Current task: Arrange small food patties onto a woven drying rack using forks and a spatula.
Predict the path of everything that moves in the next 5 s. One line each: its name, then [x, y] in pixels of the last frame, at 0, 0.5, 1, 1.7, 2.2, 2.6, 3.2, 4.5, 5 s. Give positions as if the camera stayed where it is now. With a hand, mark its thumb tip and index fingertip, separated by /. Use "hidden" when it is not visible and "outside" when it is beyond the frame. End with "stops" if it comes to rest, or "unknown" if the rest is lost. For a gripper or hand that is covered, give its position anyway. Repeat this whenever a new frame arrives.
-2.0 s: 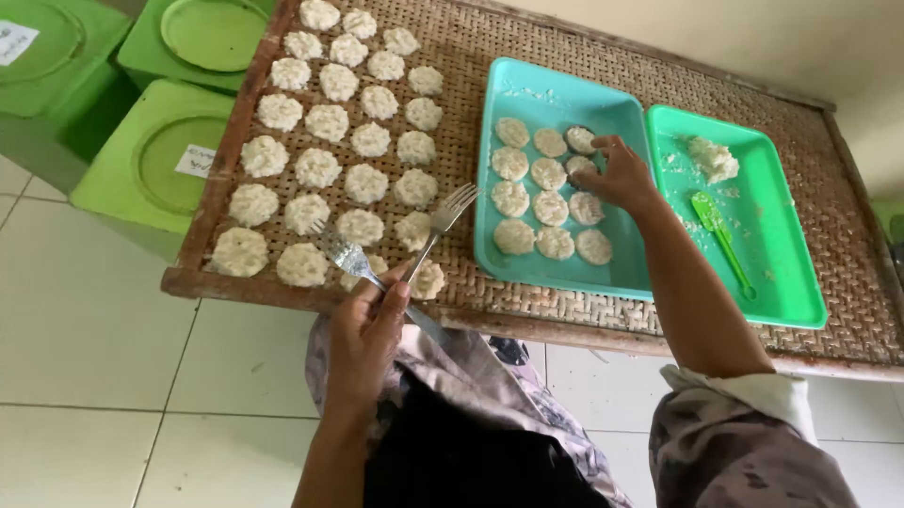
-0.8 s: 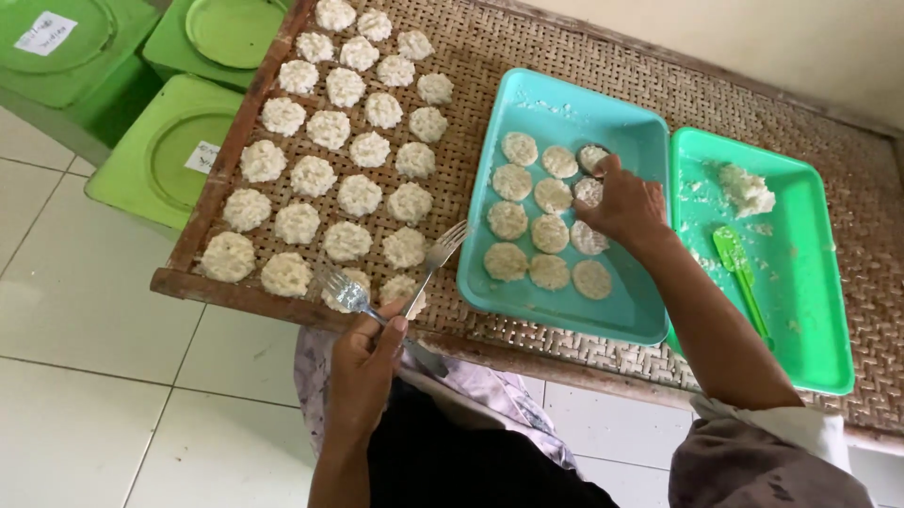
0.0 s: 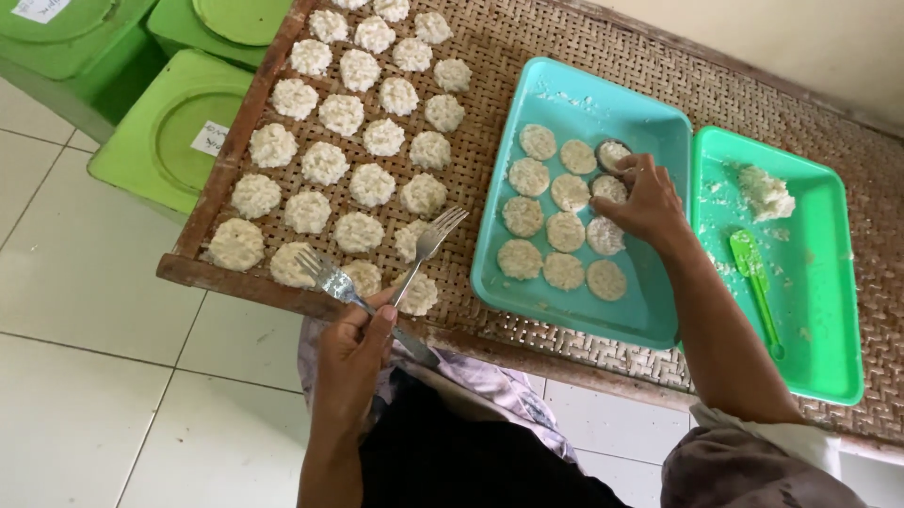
pair of metal forks: [381, 279] [390, 276] [387, 280] [393, 280] [462, 266] [461, 268] [456, 264] [451, 260] [443, 257]
dark ring mold: [609, 192] [609, 192] [609, 192] [594, 187] [618, 189] [779, 292] [848, 358] stops
dark ring mold: [613, 155] [613, 155] [613, 155] [613, 155] [613, 155] [613, 155] [613, 155] [655, 152] [785, 309]
left hand: [390, 315]/[399, 293] [396, 312]/[406, 293] [391, 318]/[404, 297] [400, 316]/[411, 297] [466, 297]/[469, 281] [461, 293]/[471, 281] [458, 292]/[462, 281] [453, 293]/[463, 281] [443, 285]/[447, 287]
right hand: [596, 207]/[626, 167] [593, 210]/[623, 167] [606, 211]/[603, 166] [586, 213]/[601, 163] [619, 184]/[622, 174] [780, 299]/[793, 292] [649, 183]/[650, 158] [655, 144]/[652, 142] [781, 318]/[779, 313]

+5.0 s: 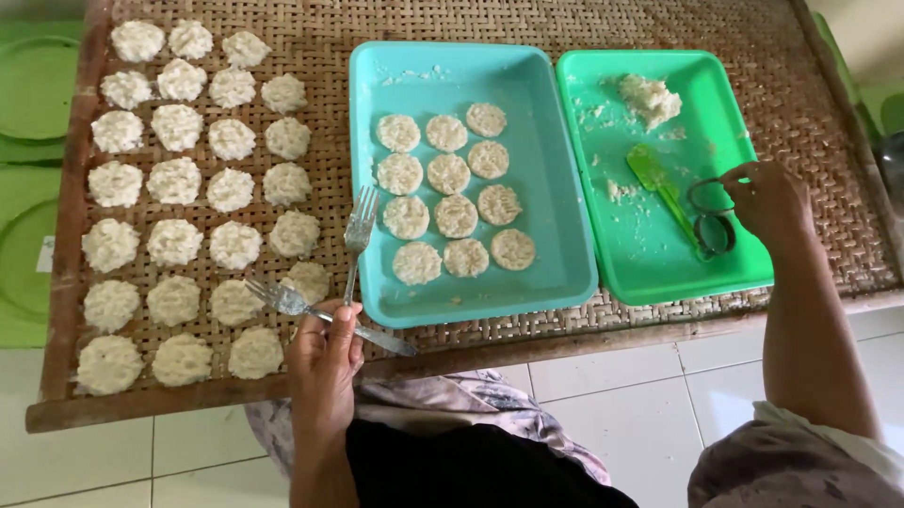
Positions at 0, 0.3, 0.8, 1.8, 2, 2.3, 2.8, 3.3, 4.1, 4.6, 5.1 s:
pair of metal forks: [336, 285] [341, 282] [343, 288] [301, 263] [298, 263] [299, 252] [389, 280] [384, 306] [389, 311] [391, 313] [399, 311]
green plastic spatula: [667, 195] [667, 195] [692, 191] [612, 175] [594, 172] [563, 165] [588, 185] [562, 288] [455, 319] [485, 294] [609, 253]
dark ring mold: [712, 196] [762, 202] stops
green plastic tray: [664, 175] [664, 175] [664, 175] [742, 186] [734, 179] [707, 157] stops
light blue plastic tray: [469, 181] [469, 181] [469, 181] [469, 181] [469, 181] [445, 183] [494, 192] [517, 200] stops
left hand: [345, 315]/[356, 312] [350, 312]/[360, 316] [351, 318]/[357, 314] [320, 288]/[332, 284] [317, 287]/[329, 292] [323, 286]/[323, 263] [396, 312]/[392, 276] [397, 346]/[404, 346] [396, 348]/[410, 355] [399, 348]/[407, 361] [406, 348]/[413, 358]
right hand: [731, 190]/[729, 185] [674, 225]/[681, 204] [708, 213]/[709, 184] [805, 209]/[803, 217] unknown

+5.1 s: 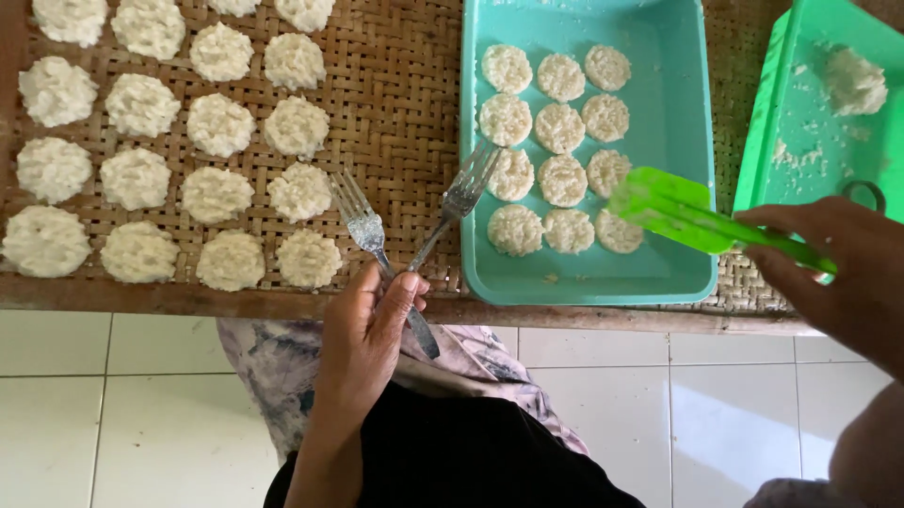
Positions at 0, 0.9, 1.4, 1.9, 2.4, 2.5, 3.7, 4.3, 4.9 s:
green plastic spatula: [713, 226] [648, 258] [614, 231] [605, 223] [616, 222] [613, 225] [575, 215] [645, 220] [619, 227]
left hand: [411, 284]/[413, 297] [417, 285]/[413, 293] [410, 286]/[399, 316] [413, 287]/[401, 312] [416, 286]/[405, 307] [417, 285]/[402, 309] [411, 286]/[400, 315] [414, 283]/[403, 315] [426, 272]/[418, 296]
right hand: [759, 255]/[753, 216] [709, 280]/[687, 249] [668, 258]/[649, 220] [662, 246]/[641, 219] [671, 248]/[656, 224] [676, 249]/[655, 222] [617, 233]/[605, 202] [703, 237]/[682, 207] [656, 237]/[638, 214]

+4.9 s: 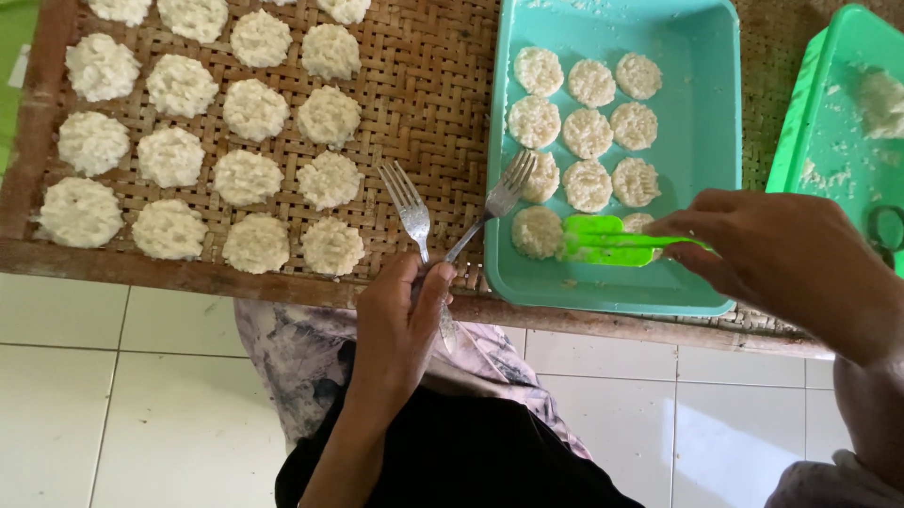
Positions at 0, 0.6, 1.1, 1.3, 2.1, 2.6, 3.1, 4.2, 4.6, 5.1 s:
pair of metal forks: [448, 233] [486, 233] [311, 233] [240, 258] [359, 309] [350, 323] [348, 319] [329, 320] [327, 326] [341, 313]
green plastic spatula: [638, 240] [566, 233] [609, 202] [540, 218] [456, 264] [455, 257] [481, 240] [459, 248] [460, 266] [477, 248]
round white patty: [537, 231] [506, 237] [508, 215] [417, 246] [347, 276] [345, 277] [341, 283] stops
left hand: [449, 273]/[438, 296] [482, 273]/[486, 278] [324, 287]/[339, 290] [260, 314]/[271, 310] [337, 361]/[336, 331] [322, 383]/[324, 355] [319, 380]/[322, 349] [302, 377]/[304, 345] [301, 383]/[304, 352] [315, 371]/[318, 340]
right hand: [675, 252]/[658, 228] [588, 228]/[570, 215] [638, 226]/[614, 192] [580, 234]/[552, 206] [497, 278]/[477, 246] [493, 273]/[471, 235] [553, 264]/[504, 229] [531, 260]/[496, 239] [545, 269]/[498, 254] [532, 268]/[498, 239]

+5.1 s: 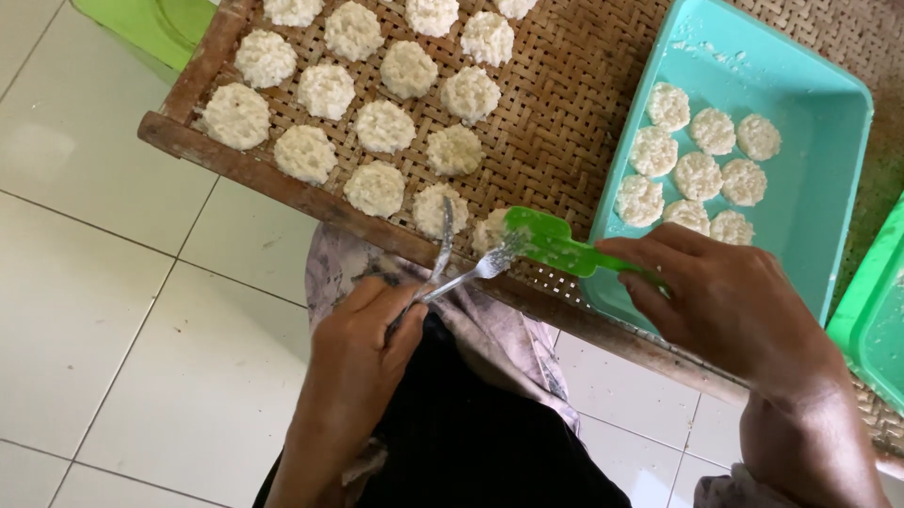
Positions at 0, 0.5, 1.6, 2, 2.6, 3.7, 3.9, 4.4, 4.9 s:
pair of metal forks: [452, 274] [458, 273] [432, 265] [434, 267] [429, 266] [426, 267] [422, 266] [428, 274] [448, 271]
green plastic spatula: [582, 254] [598, 254] [579, 241] [576, 245] [573, 235] [579, 227] [556, 235] [603, 243] [578, 235]
left hand: [418, 316]/[424, 292] [426, 313]/[431, 287] [403, 306]/[410, 281] [404, 312]/[410, 288] [402, 307]/[409, 285] [398, 309]/[404, 287] [396, 311]/[400, 289] [400, 317]/[411, 289] [416, 315]/[423, 292]
right hand: [630, 285]/[605, 251] [649, 286]/[615, 250] [638, 268]/[614, 243] [645, 271]/[619, 246] [642, 260]/[618, 239] [646, 253]/[620, 231] [620, 253]/[594, 235] [666, 270]/[641, 244] [635, 261]/[613, 238]

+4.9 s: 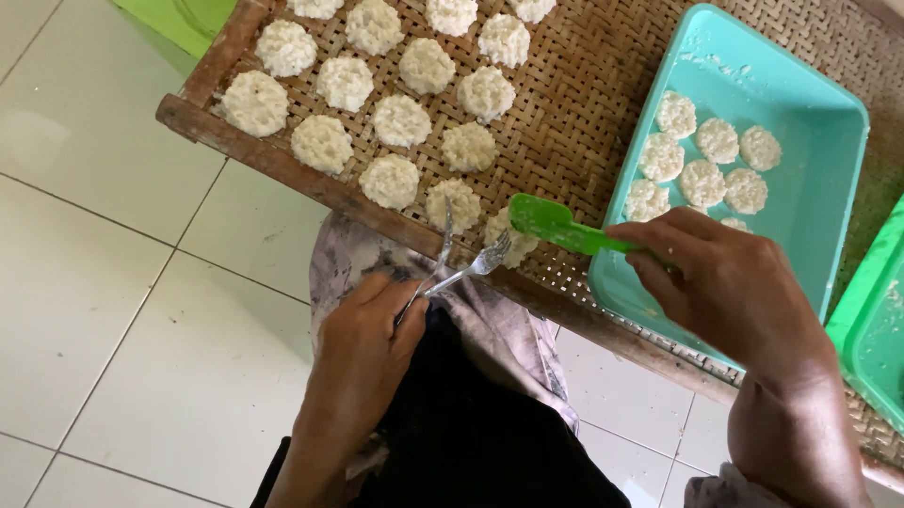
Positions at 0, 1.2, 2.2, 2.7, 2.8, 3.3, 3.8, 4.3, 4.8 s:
pair of metal forks: [452, 268] [434, 269] [436, 267] [469, 254] [476, 252] [517, 257] [560, 208] [551, 218] [465, 173]
green plastic spatula: [582, 236] [612, 239] [616, 246] [682, 250] [693, 250] [742, 253] [695, 225] [673, 227] [653, 187]
round white patty: [646, 203] [646, 203] [646, 203] [646, 203] [646, 203] [646, 203] [629, 206] [611, 213] [570, 161]
left hand: [419, 312]/[427, 289] [403, 311]/[406, 290] [405, 310]/[411, 288] [432, 301]/[438, 274] [440, 299]/[448, 273] [481, 297]/[483, 273] [531, 242]/[530, 224] [522, 251]/[525, 235] [439, 228]/[443, 195]
right hand: [638, 262]/[617, 239] [665, 271]/[646, 240] [666, 285]/[647, 253] unknown

